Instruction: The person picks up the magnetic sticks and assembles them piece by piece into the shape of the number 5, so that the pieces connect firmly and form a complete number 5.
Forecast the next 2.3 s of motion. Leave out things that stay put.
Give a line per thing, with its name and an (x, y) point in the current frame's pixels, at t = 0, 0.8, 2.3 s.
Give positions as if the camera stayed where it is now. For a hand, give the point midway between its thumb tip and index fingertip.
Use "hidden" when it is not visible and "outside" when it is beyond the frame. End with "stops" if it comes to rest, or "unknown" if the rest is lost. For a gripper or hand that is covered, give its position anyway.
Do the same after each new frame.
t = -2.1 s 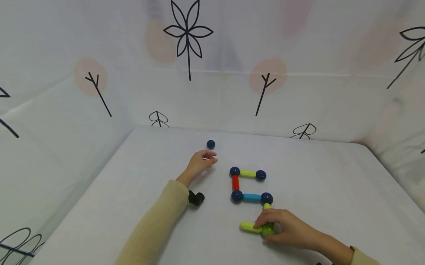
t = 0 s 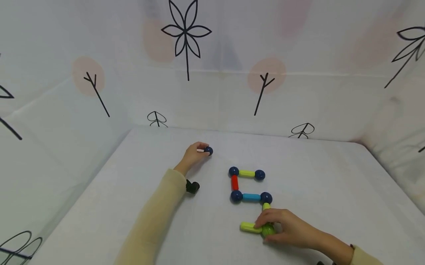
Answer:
dark blue magnetic ball: (209, 151) (213, 167) hidden
left hand: (214, 150) (219, 166) unknown

